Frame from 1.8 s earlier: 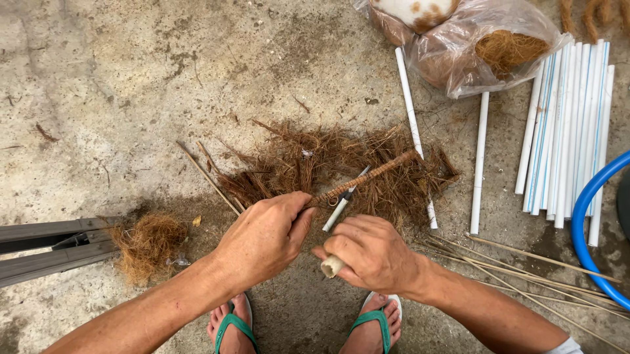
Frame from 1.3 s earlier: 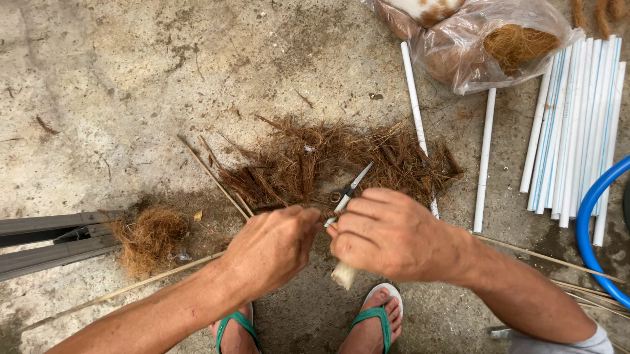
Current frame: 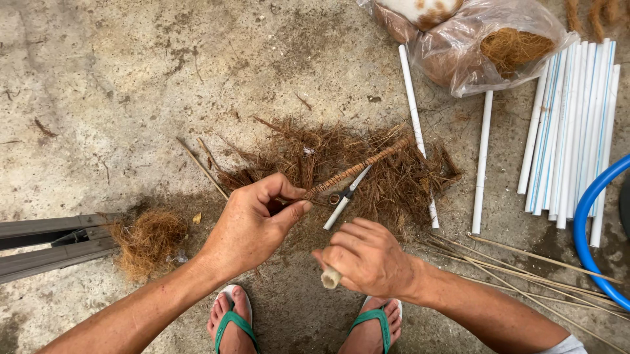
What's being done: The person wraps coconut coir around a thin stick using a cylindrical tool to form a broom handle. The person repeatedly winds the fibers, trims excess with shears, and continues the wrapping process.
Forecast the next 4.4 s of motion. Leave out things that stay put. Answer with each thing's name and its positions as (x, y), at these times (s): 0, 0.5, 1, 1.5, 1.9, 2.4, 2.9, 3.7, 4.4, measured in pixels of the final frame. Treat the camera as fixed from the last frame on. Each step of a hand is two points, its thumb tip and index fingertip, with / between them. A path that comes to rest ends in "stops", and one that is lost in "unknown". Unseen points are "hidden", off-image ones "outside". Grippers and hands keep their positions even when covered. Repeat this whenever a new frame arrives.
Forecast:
thin stick wrapped with coconut coir: (317, 191) (324, 232) (326, 216) (298, 186) (297, 248) (181, 111) (145, 106) (234, 145) (256, 170)
cream tube spool with black thread: (334, 276) (346, 262) (344, 218) (307, 279) (315, 270) (247, 109) (243, 191) (291, 151) (319, 169)
left hand: (306, 208)/(302, 208) (307, 243)/(317, 255) (308, 234)/(305, 238) (277, 208)/(277, 218) (279, 254)/(285, 268) (176, 149)/(176, 151) (149, 134)/(147, 137) (220, 188)/(209, 195) (256, 214)/(242, 194)
right hand: (309, 263)/(328, 260) (327, 246)/(337, 241) (328, 225)/(337, 235) (298, 275)/(305, 262) (293, 272)/(312, 261) (218, 134)/(241, 145) (183, 170)/(223, 174) (234, 172)/(234, 166) (263, 187)/(253, 175)

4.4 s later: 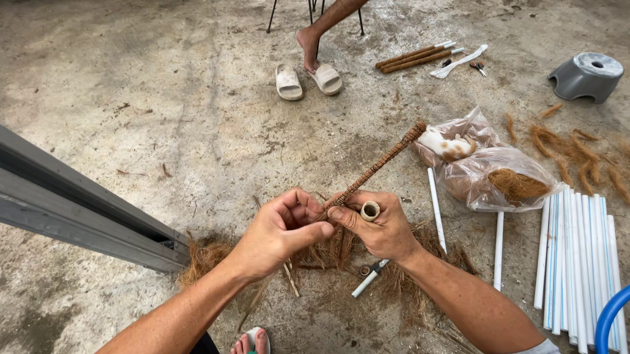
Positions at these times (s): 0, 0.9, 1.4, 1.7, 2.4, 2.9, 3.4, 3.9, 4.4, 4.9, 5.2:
thin stick wrapped with coconut coir: (333, 203) (338, 200) (338, 191) (340, 190) (320, 178) (318, 187) (309, 200) (301, 210) (300, 190) (327, 214) (348, 269)
cream tube spool with black thread: (370, 211) (375, 210) (375, 205) (376, 205) (363, 233) (332, 255) (336, 264) (321, 219) (316, 267) (341, 290) (379, 230)
left hand: (327, 227)/(319, 216) (331, 221)/(332, 206) (326, 217)/(324, 177) (326, 216)/(323, 192) (311, 198)/(311, 181) (309, 202)/(306, 205) (298, 279)/(297, 278) unknown
right hand: (334, 214)/(327, 208) (341, 209)/(334, 207) (343, 203)/(339, 213) (343, 203)/(337, 205) (333, 237)/(335, 225) (321, 252)/(337, 245) (325, 269)/(334, 256) (306, 236)/(312, 248) (321, 268)/(323, 255) (329, 268)/(343, 265) (355, 238)/(377, 235)

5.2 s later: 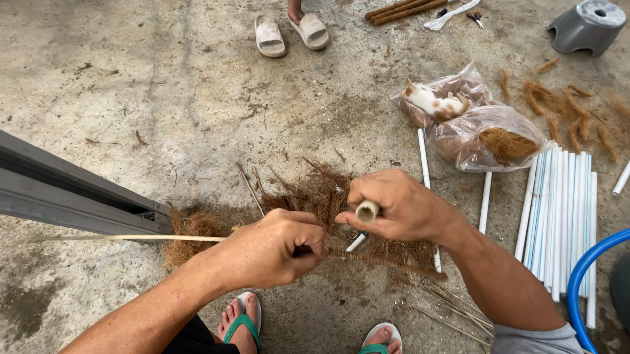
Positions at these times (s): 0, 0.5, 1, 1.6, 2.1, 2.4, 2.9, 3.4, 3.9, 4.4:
thin stick wrapped with coconut coir: (335, 253) (307, 185) (309, 185) (317, 201) (332, 269) (326, 198) (338, 214) (296, 160) (345, 138) (362, 138)
cream tube spool with black thread: (367, 211) (341, 209) (317, 260) (347, 191) (342, 227) (343, 193) (328, 160) (335, 191) (332, 156) (322, 172)
left hand: (311, 257)/(305, 263) (295, 203)/(289, 204) (293, 198)/(287, 200) (304, 219)/(298, 221) (306, 271)/(304, 271) (308, 208)/(304, 203) (320, 223)/(328, 185) (288, 176)/(288, 144) (298, 180)/(295, 130) (294, 187)/(315, 145)
right hand: (342, 221)/(365, 216) (319, 222)/(331, 230) (310, 250)/(318, 244) (326, 209)/(337, 215) (327, 246)/(342, 237) (339, 192)/(334, 199) (319, 155)/(314, 163) (338, 192)/(330, 182) (339, 155)/(343, 145) (325, 160)/(325, 130)

